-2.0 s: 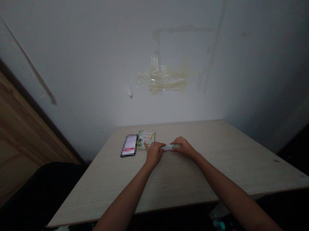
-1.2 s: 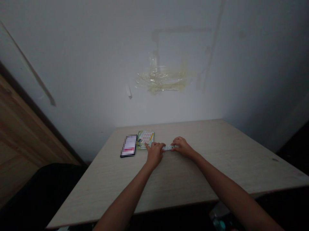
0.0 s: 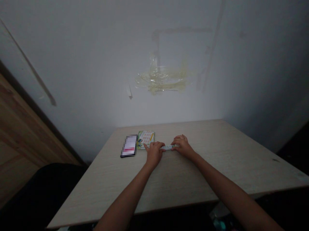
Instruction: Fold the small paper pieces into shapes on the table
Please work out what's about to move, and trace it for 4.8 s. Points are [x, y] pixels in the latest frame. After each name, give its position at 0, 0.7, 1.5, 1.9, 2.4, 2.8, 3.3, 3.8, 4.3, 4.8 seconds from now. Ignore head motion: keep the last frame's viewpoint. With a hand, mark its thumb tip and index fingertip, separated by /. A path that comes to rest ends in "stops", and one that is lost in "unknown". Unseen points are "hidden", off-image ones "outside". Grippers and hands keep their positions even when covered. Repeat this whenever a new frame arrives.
small folded printed paper: [168, 148] [170, 144] [185, 136] stops
left hand: [164, 149]/[165, 146] [164, 149]/[166, 144] [163, 149]/[165, 147] [163, 149]/[165, 147] [160, 148]/[162, 146] [158, 147]/[159, 144] [156, 147]/[155, 142] [155, 147]/[156, 143] [157, 145]/[156, 146] [158, 145]/[158, 145]
right hand: [172, 148]/[171, 146] [172, 147]/[171, 146] [186, 138]/[184, 138] [186, 138]/[185, 137] [170, 148]/[167, 144] stops

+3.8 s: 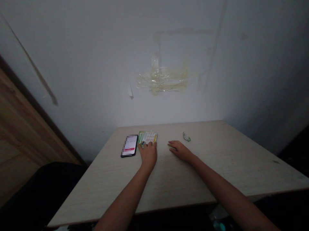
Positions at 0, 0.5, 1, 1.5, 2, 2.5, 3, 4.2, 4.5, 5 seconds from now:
green and white printed paper sheet: [149, 140] [150, 141] [151, 142] [159, 145] [165, 147] [167, 149] [167, 149] [167, 149] [167, 147] [166, 146]
left hand: [155, 147]/[157, 143] [157, 146]/[156, 146] [158, 145]/[158, 146] [167, 150]/[168, 150] [165, 152]/[166, 150] [167, 153]/[168, 149] [168, 154]/[168, 149] [169, 157]/[168, 150] [168, 154]/[167, 150] [166, 151]/[166, 150]
right hand: [170, 149]/[167, 145] [170, 149]/[167, 145] [170, 150]/[167, 144] [172, 148]/[167, 146] [173, 149]/[173, 149] [174, 148]/[171, 144] [173, 149]/[170, 143] [174, 149]/[171, 149] [180, 149]/[173, 149] [174, 150]/[174, 149]

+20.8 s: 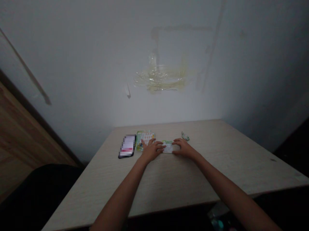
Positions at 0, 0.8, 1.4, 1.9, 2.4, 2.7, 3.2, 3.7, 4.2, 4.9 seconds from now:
right hand: [173, 153]/[172, 144] [174, 151]/[172, 146] [174, 148]/[172, 147] [172, 144]/[171, 143] [172, 143]/[169, 141] [172, 145]/[170, 141] [172, 145]/[171, 143] [172, 148]/[171, 143] [173, 152]/[172, 144] [174, 153]/[172, 145]

